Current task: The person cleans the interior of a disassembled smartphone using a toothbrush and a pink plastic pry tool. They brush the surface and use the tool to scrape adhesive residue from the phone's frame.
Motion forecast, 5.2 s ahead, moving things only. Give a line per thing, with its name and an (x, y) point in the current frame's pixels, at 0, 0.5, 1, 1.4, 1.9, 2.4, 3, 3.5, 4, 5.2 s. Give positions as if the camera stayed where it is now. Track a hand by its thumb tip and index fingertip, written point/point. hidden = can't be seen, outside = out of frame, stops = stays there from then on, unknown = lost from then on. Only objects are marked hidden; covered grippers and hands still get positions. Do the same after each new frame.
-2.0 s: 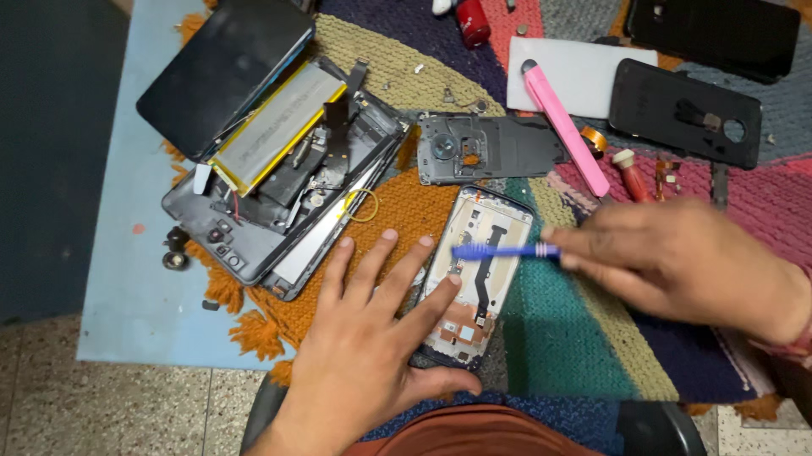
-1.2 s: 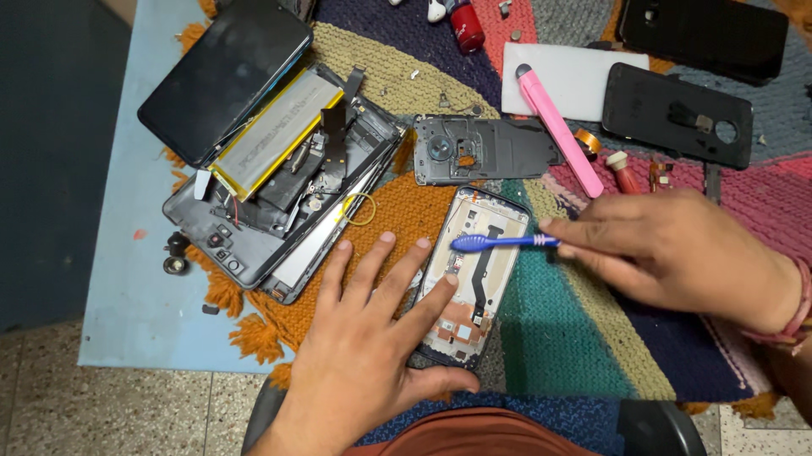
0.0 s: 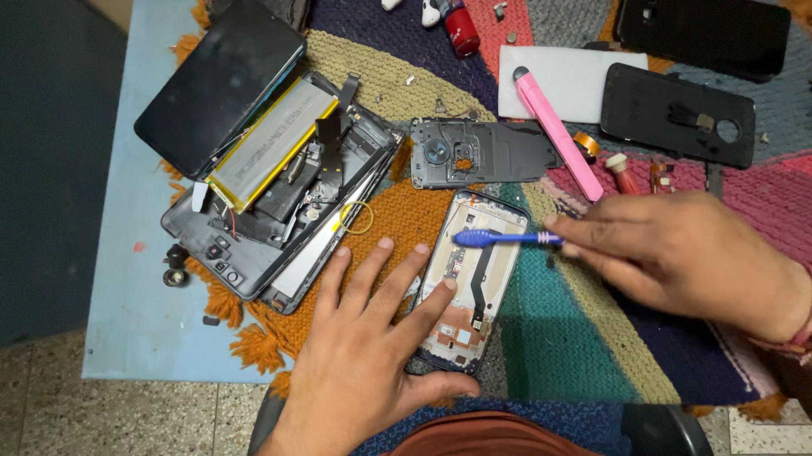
blue and pink toothbrush: (544, 237) (536, 255) (533, 275) (538, 258) (541, 248) (540, 251) (538, 254) (539, 254) (537, 262) (543, 254)
right hand: (589, 267)/(559, 231) (571, 281)/(536, 253) (569, 297)/(533, 266) (571, 284)/(544, 255) (585, 273)/(547, 234) (571, 280)/(545, 243) (578, 280)/(551, 251) (572, 282)/(551, 249) (569, 285)/(545, 260) (575, 279)/(553, 253)

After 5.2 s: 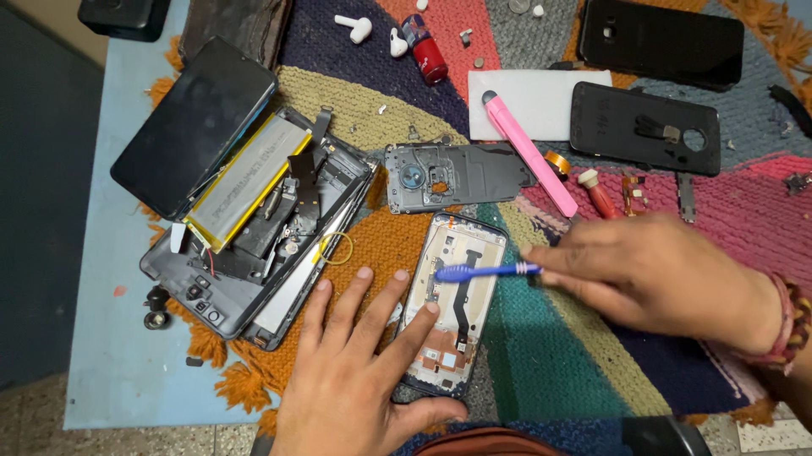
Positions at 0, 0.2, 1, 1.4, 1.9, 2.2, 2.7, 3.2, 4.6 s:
right hand: (555, 292)/(533, 268) (554, 292)/(532, 259) (548, 299)/(523, 275) (549, 301)/(518, 276) (541, 299)/(521, 275) (548, 299)/(523, 270) (552, 300)/(528, 274) (555, 299)/(524, 268) (559, 294)/(527, 265)

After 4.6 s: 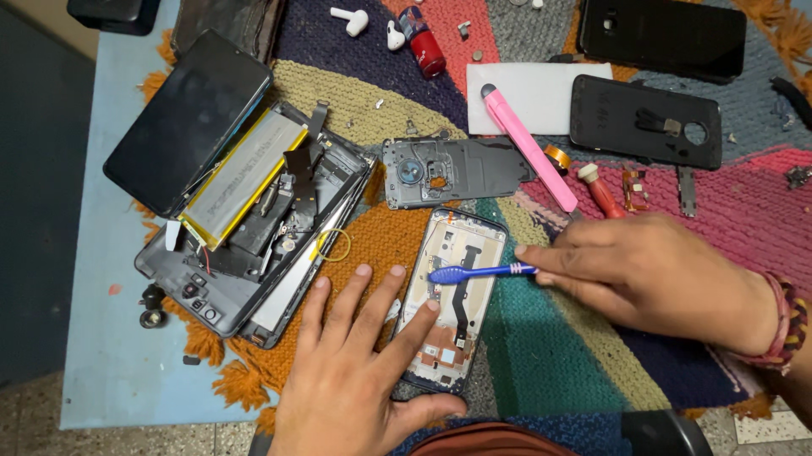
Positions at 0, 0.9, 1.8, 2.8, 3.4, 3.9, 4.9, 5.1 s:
blue and pink toothbrush: (516, 269) (517, 270) (519, 275) (514, 287) (517, 287) (517, 289) (519, 270) (520, 260)
right hand: (558, 290)/(525, 262) (545, 294)/(517, 265) (552, 294)/(518, 271) (554, 311)/(521, 279) (557, 306)/(521, 279) (551, 308)/(516, 281) (545, 295)/(522, 271) (554, 284)/(527, 251)

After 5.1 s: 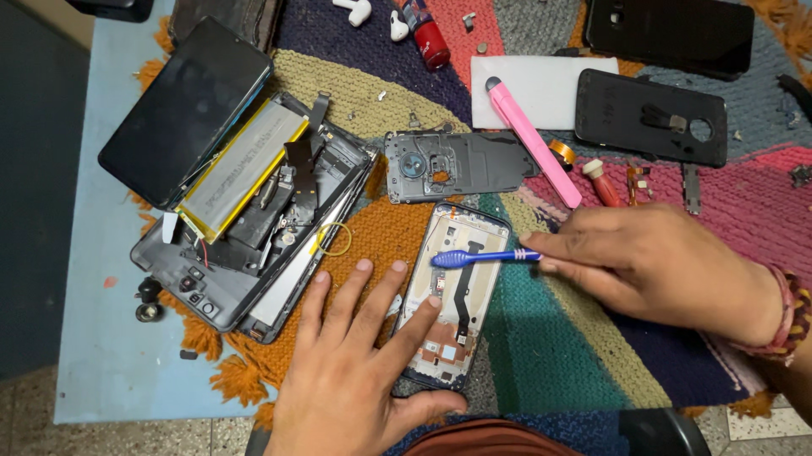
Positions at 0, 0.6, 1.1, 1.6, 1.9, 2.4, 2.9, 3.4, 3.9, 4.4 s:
blue and pink toothbrush: (521, 255) (521, 260) (519, 264) (520, 269) (522, 269) (516, 281) (517, 273) (517, 260) (519, 260) (516, 279)
right hand: (556, 279)/(529, 245) (549, 285)/(530, 264) (558, 286)/(532, 258) (552, 292)/(528, 268) (556, 292)/(526, 262) (554, 301)/(528, 273) (555, 292)/(521, 260) (551, 285)/(524, 251) (547, 287)/(518, 255) (556, 302)/(525, 271)

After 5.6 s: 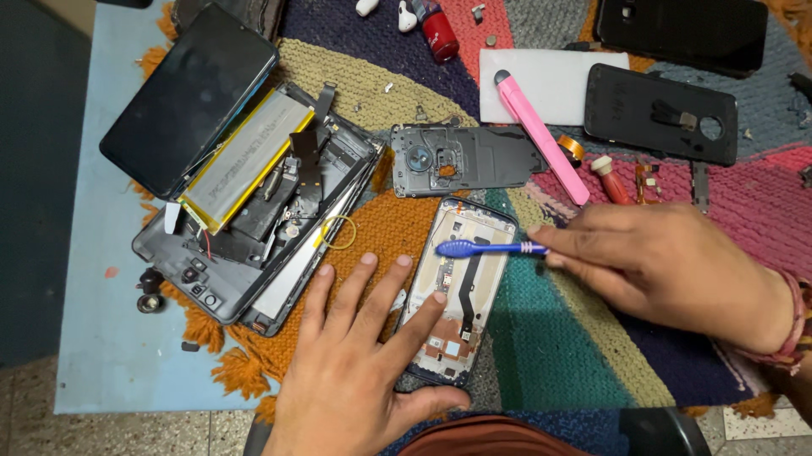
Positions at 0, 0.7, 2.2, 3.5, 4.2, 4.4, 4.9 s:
blue and pink toothbrush: (528, 248) (531, 274) (598, 151) (608, 163) (615, 148) (614, 152) (685, 121)
pink utility knife: (542, 138) (542, 138) (542, 138) (561, 126) (567, 140) (565, 158) (671, 151)
right hand: (569, 277)/(543, 240) (564, 297)/(536, 269) (604, 165)/(613, 136) (580, 209)/(599, 192) (596, 182)/(610, 166) (613, 197)/(609, 195) (661, 235)/(644, 219)

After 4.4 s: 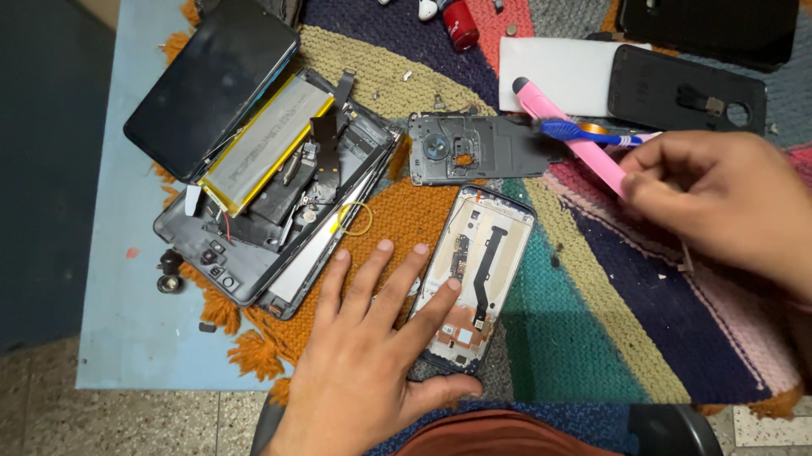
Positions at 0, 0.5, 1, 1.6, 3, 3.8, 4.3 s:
blue and pink toothbrush: (634, 141) (714, 105) (674, 125) (631, 146) (543, 75) stops
pink utility knife: (584, 146) (700, 136) (668, 164) (634, 194) (629, 241) (603, 277) (603, 281)
right hand: (631, 186)/(626, 185) (682, 224)/(664, 208) (764, 199)/(753, 196) (685, 280)/(642, 252) (528, 268)/(533, 253) (511, 289)/(516, 272) (508, 292)/(516, 276)

